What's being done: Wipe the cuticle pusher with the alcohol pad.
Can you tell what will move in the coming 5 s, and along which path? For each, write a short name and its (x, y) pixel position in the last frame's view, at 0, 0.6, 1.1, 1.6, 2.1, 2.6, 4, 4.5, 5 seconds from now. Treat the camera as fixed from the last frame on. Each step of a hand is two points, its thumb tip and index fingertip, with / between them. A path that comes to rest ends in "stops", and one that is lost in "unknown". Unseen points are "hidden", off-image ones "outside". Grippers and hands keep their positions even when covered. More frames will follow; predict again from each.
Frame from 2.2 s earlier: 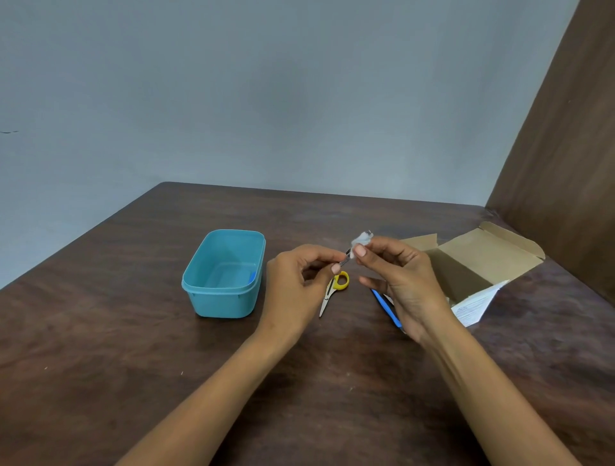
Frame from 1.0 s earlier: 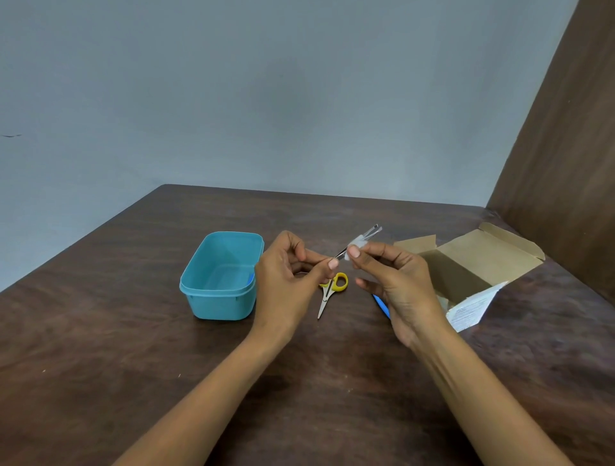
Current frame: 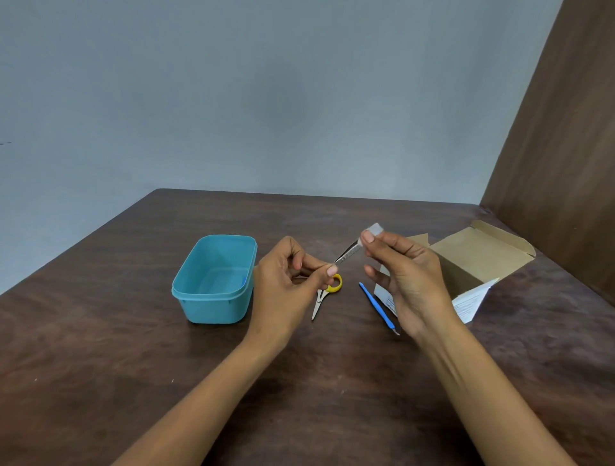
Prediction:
metal tweezers: (349, 251) (352, 243) (351, 253) (344, 255) (338, 247) (334, 237) (353, 240) (353, 240) (352, 251)
white alcohol pad: (372, 232) (349, 250) (377, 233) (359, 241) (386, 226) (352, 241) (354, 242) (349, 247) (376, 232)
left hand: (330, 266)/(299, 271) (327, 264)/(299, 267) (336, 271)/(309, 273) (334, 274)/(331, 264) (321, 267)/(323, 261) (325, 259)/(324, 253) (331, 265)/(336, 259) stops
right hand: (363, 237)/(362, 232) (336, 260)/(348, 255) (368, 236)/(369, 233) (347, 247)/(351, 246) (377, 227)/(376, 229) (352, 246)/(350, 242) (347, 247)/(352, 246) (341, 251)/(344, 251) (372, 234)/(372, 231)

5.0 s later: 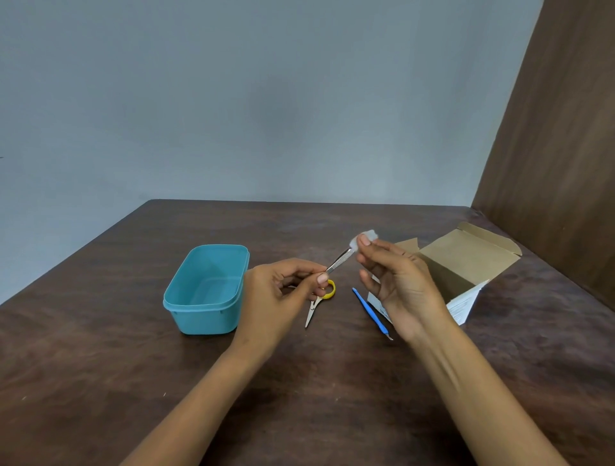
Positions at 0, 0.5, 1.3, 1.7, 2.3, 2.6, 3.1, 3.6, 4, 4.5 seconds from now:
metal tweezers: (342, 258) (341, 249) (331, 258) (329, 254) (328, 261) (327, 259) (335, 256) (337, 265) stops
white alcohol pad: (364, 238) (344, 250) (339, 247) (321, 264) (329, 262) (317, 274) (337, 247) (357, 237) (361, 237) (363, 239)
left hand: (323, 276)/(326, 269) (320, 274)/(323, 265) (321, 274)/(321, 264) (316, 276)/(301, 275) (318, 277)/(290, 274) (316, 278)/(289, 274) (325, 268)/(323, 262) (330, 283)/(329, 277) stops
right hand: (360, 240)/(361, 237) (337, 253)/(339, 252) (347, 248)/(343, 243) (328, 265)/(324, 261) (339, 261)/(330, 254) (324, 278)/(316, 269) (331, 261)/(335, 257) (351, 246)/(347, 244) (352, 245)/(349, 244) (352, 245)/(353, 243)

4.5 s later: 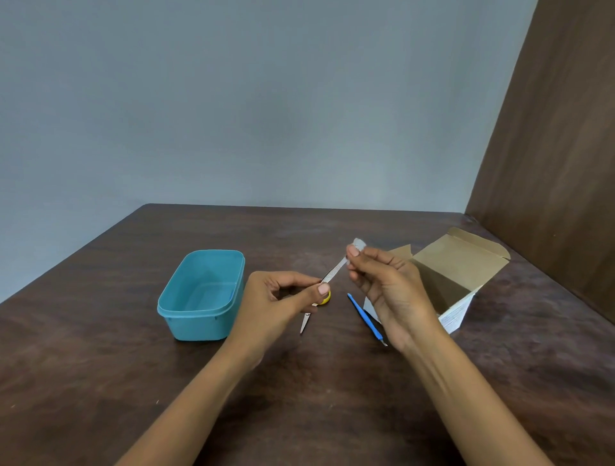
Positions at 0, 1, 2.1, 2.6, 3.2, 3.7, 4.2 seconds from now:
metal tweezers: (335, 269) (327, 269) (335, 273) (337, 264) (335, 267) (337, 261) (319, 253)
white alcohol pad: (358, 245) (339, 253) (351, 254) (337, 269) (343, 263) (364, 250) (341, 259)
left hand: (326, 287)/(328, 282) (319, 284)/(319, 274) (322, 288)/(324, 282) (317, 280)/(322, 275) (314, 280)/(318, 275) (313, 277)/(317, 271) (300, 266)/(300, 253)
right hand: (348, 252)/(348, 249) (344, 257)/(340, 251) (352, 254)/(350, 253) (343, 269)/(338, 269) (346, 268)/(338, 262) (360, 253)/(354, 238) (348, 257)/(340, 254)

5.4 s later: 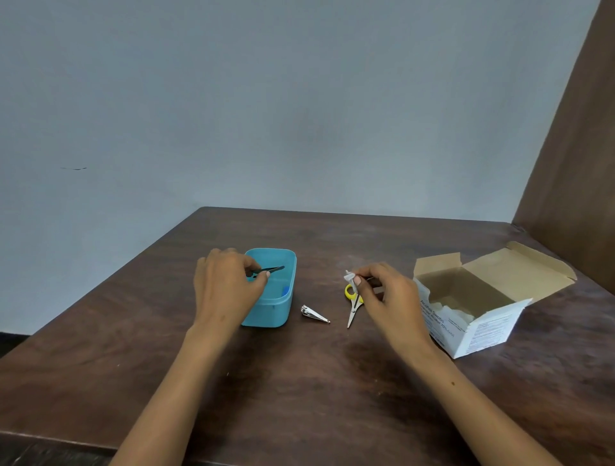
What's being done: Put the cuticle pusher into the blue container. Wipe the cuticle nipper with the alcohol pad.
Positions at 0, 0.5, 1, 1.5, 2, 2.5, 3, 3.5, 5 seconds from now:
metal tweezers: (267, 270) (270, 280) (273, 290) stops
white alcohol pad: (351, 280) (358, 276) (391, 262) (395, 263) (399, 263) (398, 253) (381, 273) (384, 269) (359, 277)
blue cuticle pusher: (421, 313) (421, 313) (421, 313) (421, 313) (419, 335) (396, 294) (367, 268) stops
left hand: (267, 265)/(258, 260) (288, 256)/(287, 256) (362, 285)/(363, 282) (388, 310)/(404, 290) (394, 314)/(403, 309) (363, 305)/(367, 300) (349, 285)/(347, 283) (360, 295)/(361, 284) (354, 297)/(361, 281)
right hand: (356, 278)/(352, 280) (365, 275)/(359, 276) (398, 260)/(391, 256) (401, 260)/(397, 258) (406, 260)/(399, 256) (408, 252)/(398, 249) (386, 275)/(379, 273) (387, 268)/(387, 258) (365, 283)/(356, 278)

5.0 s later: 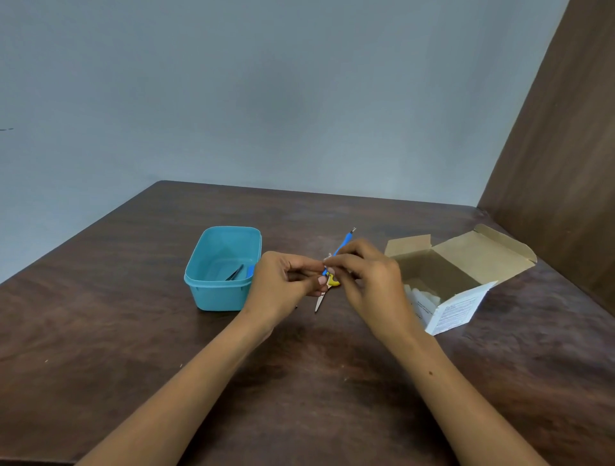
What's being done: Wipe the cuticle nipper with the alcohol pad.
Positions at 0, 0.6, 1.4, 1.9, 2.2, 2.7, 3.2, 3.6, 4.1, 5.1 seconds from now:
white alcohol pad: (329, 259) (327, 264) (348, 251) (369, 239) (369, 237) (351, 248) (328, 260) (332, 269) (330, 263) (353, 234)
blue cuticle pusher: (338, 250) (336, 248) (346, 255) (352, 257) (351, 257) (346, 252) (346, 243) (346, 245) (346, 246) (351, 245)
left hand: (323, 280)/(330, 263) (324, 275)/(330, 261) (329, 278)/(306, 263) (329, 277)/(304, 266) (327, 276)/(303, 266) (325, 272)/(298, 260) (323, 271)/(296, 253) (330, 277)/(307, 249) (329, 275)/(303, 249) (337, 272)/(340, 261)
right hand: (335, 265)/(326, 260) (332, 266)/(324, 258) (352, 254)/(345, 247) (375, 241)/(369, 235) (373, 243)/(367, 235) (354, 250)/(345, 243) (346, 266)/(327, 254) (340, 268)/(328, 262) (338, 268)/(327, 263) (356, 236)/(350, 234)

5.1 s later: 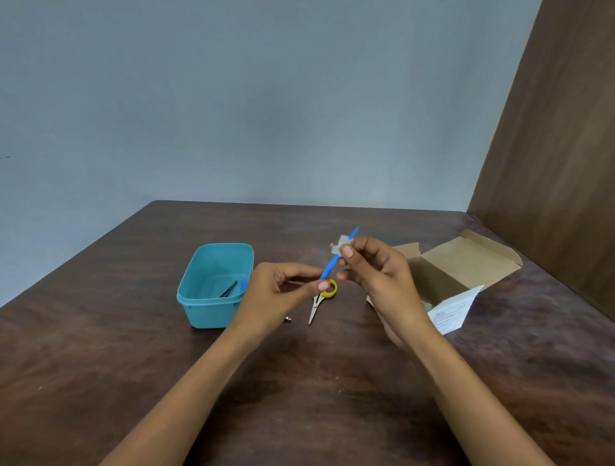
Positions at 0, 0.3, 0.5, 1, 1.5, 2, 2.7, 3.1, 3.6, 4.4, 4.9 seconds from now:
white alcohol pad: (340, 246) (341, 246) (336, 250) (337, 251) (359, 236) (356, 241) (372, 235) (358, 244) (352, 252) (334, 268) (321, 272)
blue cuticle pusher: (337, 257) (339, 254) (339, 251) (339, 252) (341, 258) (342, 260) (343, 258) (334, 257) (331, 262) (327, 272) (320, 274)
left hand: (327, 284)/(330, 272) (322, 280)/(327, 278) (324, 277)/(330, 280) (320, 278)/(330, 285) (323, 277)/(334, 290) (323, 281)/(335, 292) (320, 274)/(320, 283) (314, 271)/(313, 281) (315, 273)/(308, 279) (319, 276)/(312, 282) (318, 275)/(315, 280)
right hand: (343, 248)/(337, 246) (342, 251)/(336, 247) (337, 255)/(332, 251) (341, 257)/(332, 251) (359, 242)/(356, 235) (354, 246)/(349, 241) (372, 240)/(370, 236) (362, 245)/(359, 241) (361, 254)/(352, 243) (344, 268)/(336, 262) (331, 270)/(324, 270)

